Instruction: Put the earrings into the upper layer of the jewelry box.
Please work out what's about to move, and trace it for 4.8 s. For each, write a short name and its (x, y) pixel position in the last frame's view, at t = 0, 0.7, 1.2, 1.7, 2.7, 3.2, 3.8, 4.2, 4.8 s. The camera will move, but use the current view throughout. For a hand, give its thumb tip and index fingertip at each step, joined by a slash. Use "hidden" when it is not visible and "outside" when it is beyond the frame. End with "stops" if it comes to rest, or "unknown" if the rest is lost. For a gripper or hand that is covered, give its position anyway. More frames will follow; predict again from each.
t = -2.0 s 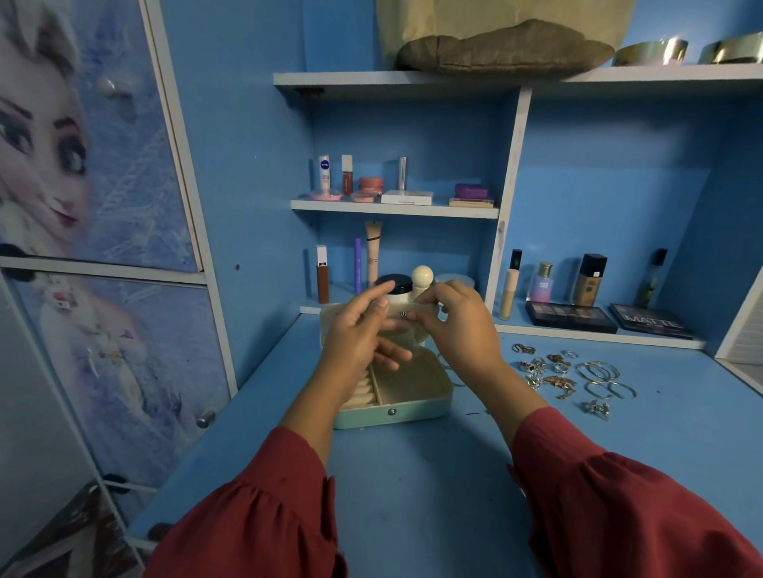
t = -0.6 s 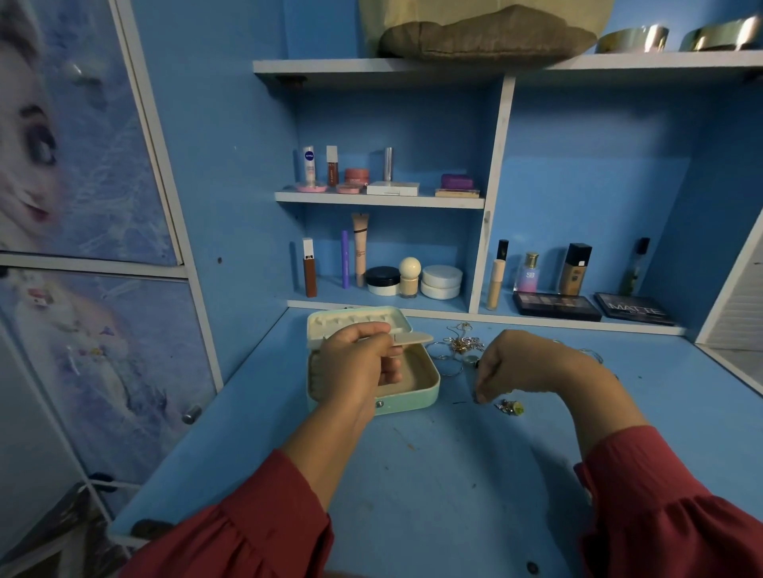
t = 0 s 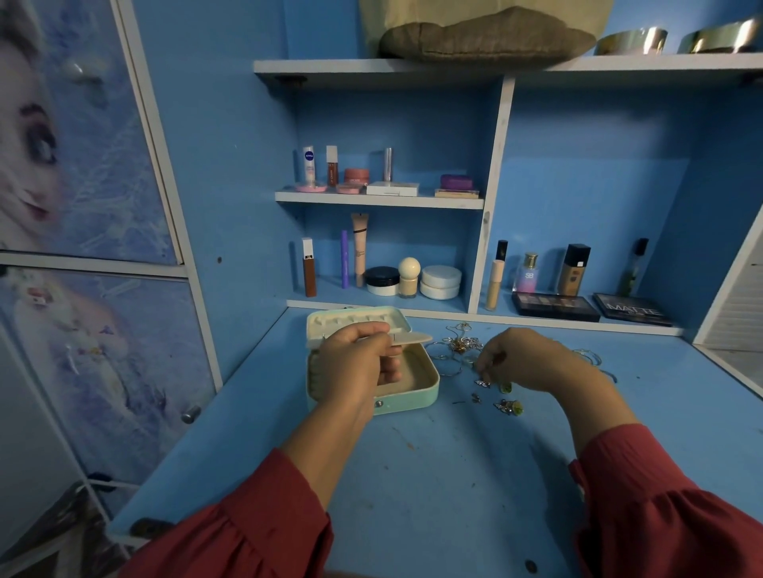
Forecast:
right hand: (486, 374)/(473, 374) (473, 390)/(472, 391) (480, 381)/(475, 380) (484, 373)/(471, 367) (400, 314)/(393, 312) (393, 325)/(377, 310) (392, 331)/(376, 316) (404, 326)/(392, 325) (394, 331)/(395, 338)

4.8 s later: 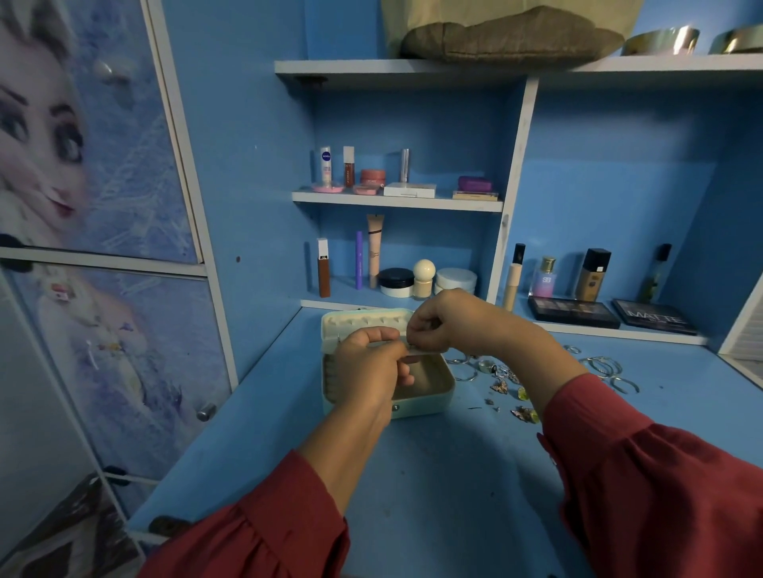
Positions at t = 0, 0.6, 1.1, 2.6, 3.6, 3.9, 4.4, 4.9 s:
mint green jewelry box: (392, 375) (392, 376) (393, 376) (391, 376) (389, 364) stops
left hand: (401, 350)/(399, 334) (402, 351)/(401, 337) (401, 349)/(402, 336) (397, 322)/(390, 316) (338, 291)/(331, 289) (324, 305)/(324, 300) (326, 301)/(331, 297) (327, 300)/(333, 295)
right hand: (411, 334)/(411, 341) (409, 336)/(413, 347) (410, 337)/(411, 343) (416, 333)/(405, 326) (430, 345)/(426, 302) (446, 350)/(437, 328) (446, 368)/(446, 357) (379, 291)/(383, 273)

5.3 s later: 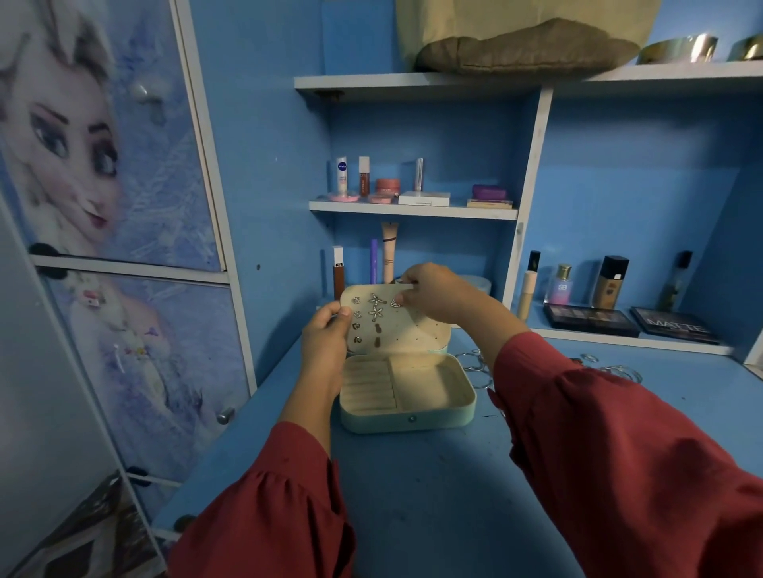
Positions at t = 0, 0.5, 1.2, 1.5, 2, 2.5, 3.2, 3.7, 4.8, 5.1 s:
butterfly stud earring: hidden hidden hidden hidden (515, 395) (515, 395) (514, 395) (497, 357) (476, 330) (472, 332)
right hand: (393, 296)/(399, 290) (395, 296)/(396, 287) (393, 300)/(399, 289) (393, 298)/(398, 285) (420, 300)/(422, 277) (501, 350)/(504, 353) (508, 396)/(519, 390) (503, 361)/(498, 355) (480, 327)/(478, 324) (472, 327)/(472, 327)

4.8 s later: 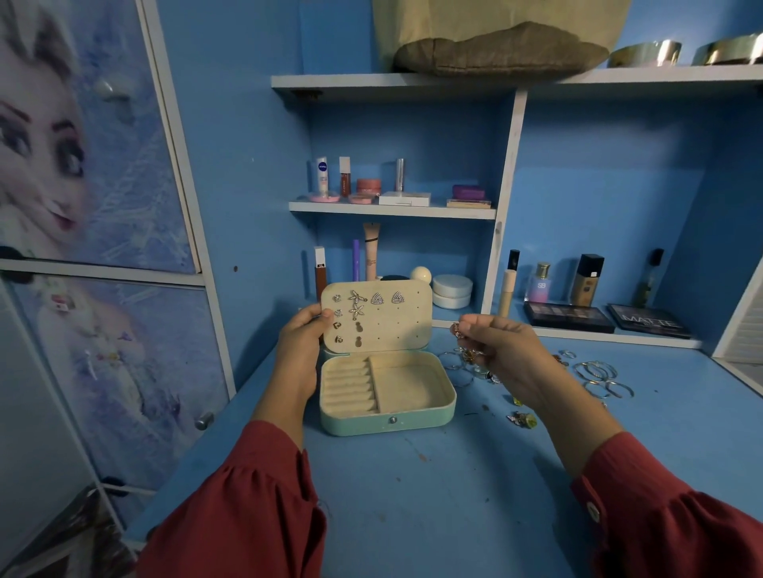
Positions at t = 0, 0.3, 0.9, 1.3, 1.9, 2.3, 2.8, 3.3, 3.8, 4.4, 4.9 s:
butterfly stud earring: (455, 329) (451, 331) (417, 307) (418, 303) (418, 304) (420, 306) (432, 335) hidden hidden hidden hidden
left hand: (330, 315)/(335, 306) (330, 314)/(335, 306) (330, 315)/(336, 307) (330, 315)/(337, 307) (330, 318)/(338, 311) (330, 321)/(338, 313) (314, 332)/(332, 322) (366, 312)/(373, 308) (486, 407)/(479, 416) (473, 444)/(481, 428) (468, 418)/(480, 413)
right hand: (459, 326)/(458, 322) (452, 326)/(452, 326) (418, 305)/(423, 302) (419, 298)/(421, 296) (421, 295)/(430, 282) (431, 287)/(426, 295) (441, 323)/(437, 326) (443, 371)/(454, 364) (446, 368)/(456, 355) (444, 366)/(447, 359) (444, 363)/(448, 364)

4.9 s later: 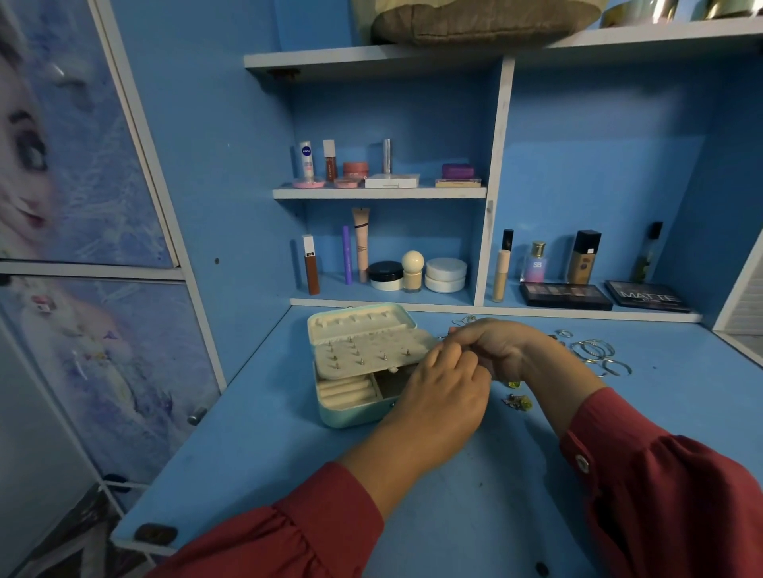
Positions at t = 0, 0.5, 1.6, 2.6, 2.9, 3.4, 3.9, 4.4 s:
left hand: (461, 402)/(473, 397) (408, 310)/(411, 317) (424, 329)/(428, 336) (424, 332)/(429, 338) (426, 332)/(430, 339) (425, 331)/(433, 338) (439, 353)/(428, 344) (438, 352)/(432, 345)

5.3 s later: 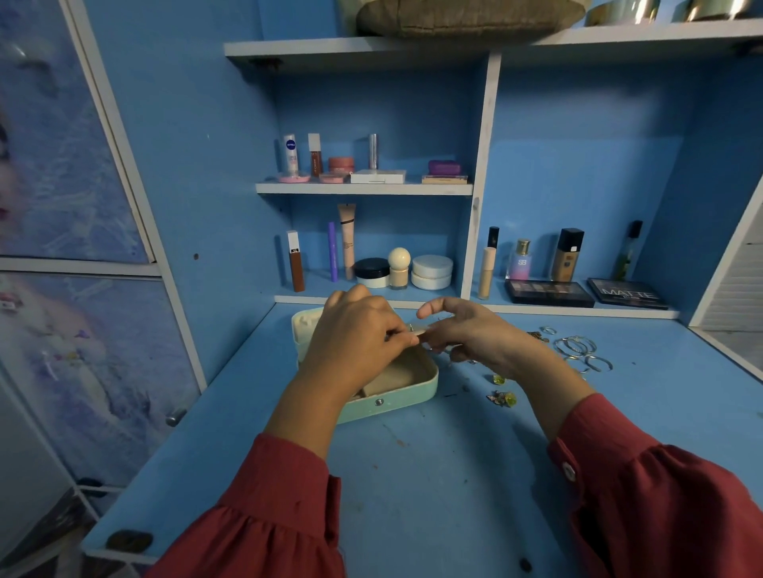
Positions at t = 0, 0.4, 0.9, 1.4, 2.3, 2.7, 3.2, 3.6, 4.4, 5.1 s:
mint green jewelry box: (372, 368) (373, 367) (372, 367) (372, 367) (372, 365) (371, 359) (369, 352) stops
butterfly stud earring: hidden hidden hidden hidden (412, 315) (402, 284) stops
butterfly stud earring: (496, 398) (496, 398) (496, 398) (496, 398) (496, 398) (496, 398) (496, 398) (495, 397) (467, 350) (412, 312)
left hand: (422, 327)/(412, 321) (419, 323)/(409, 319) (416, 322)/(410, 317) (411, 323)/(404, 322) (335, 334)/(340, 283) (319, 316)/(321, 310) (310, 303)/(319, 303) stops
right hand: (425, 341)/(421, 322) (415, 335)/(417, 323) (414, 329)/(412, 323) (413, 332)/(406, 323) (415, 308)/(414, 303) (435, 308)/(436, 301) (488, 376)/(488, 378) (489, 392)/(493, 387) (472, 358)/(467, 358) (416, 314)/(413, 316)

